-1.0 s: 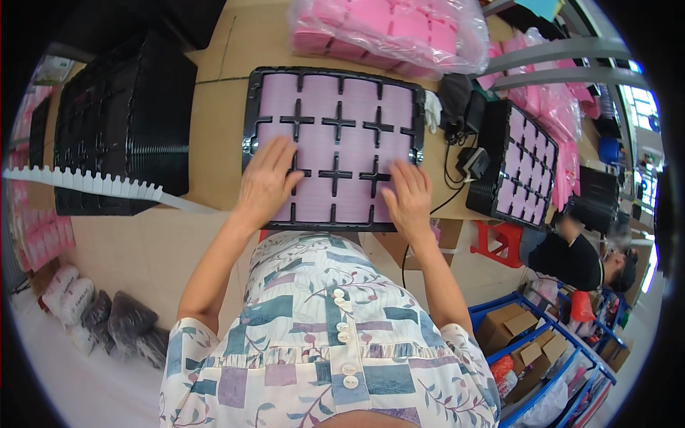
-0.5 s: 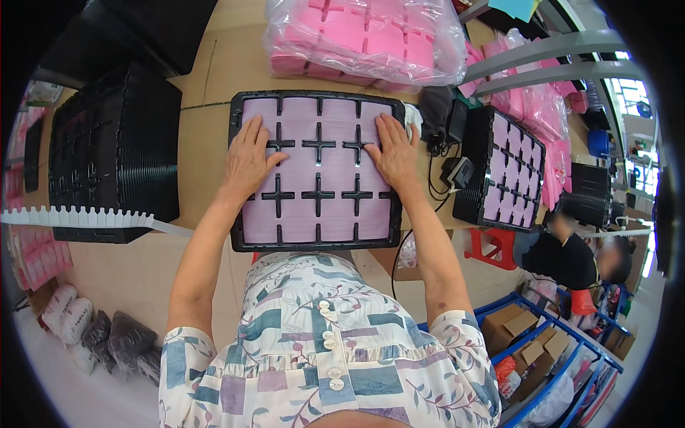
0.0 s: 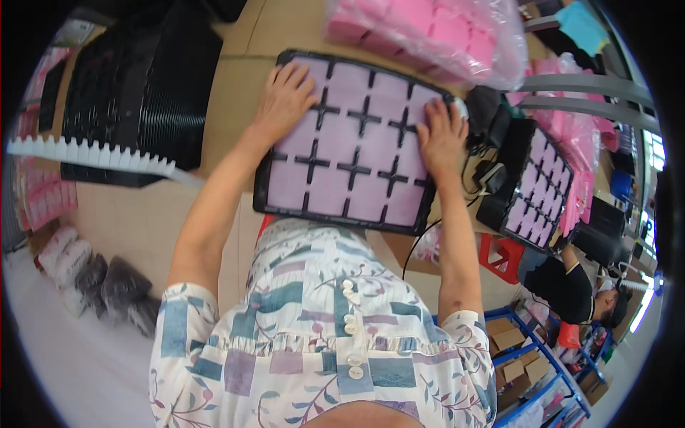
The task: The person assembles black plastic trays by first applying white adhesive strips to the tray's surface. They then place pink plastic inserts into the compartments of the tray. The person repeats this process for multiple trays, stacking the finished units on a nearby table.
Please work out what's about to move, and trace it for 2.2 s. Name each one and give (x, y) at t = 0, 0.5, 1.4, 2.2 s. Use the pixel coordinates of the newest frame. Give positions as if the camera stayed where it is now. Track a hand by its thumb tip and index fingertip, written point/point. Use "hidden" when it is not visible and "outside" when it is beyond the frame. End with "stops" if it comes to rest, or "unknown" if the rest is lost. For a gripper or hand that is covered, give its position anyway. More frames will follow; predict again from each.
black plastic tray with pink insert: (358, 141) (361, 141) (359, 139) (516, 205)
left hand: (316, 97)/(311, 76) (285, 179)/(260, 133) (278, 177)/(258, 145) (467, 199)/(470, 166)
right hand: (419, 124)/(429, 107) (416, 195)/(447, 173) (414, 208)/(435, 187) (526, 266)/(532, 258)

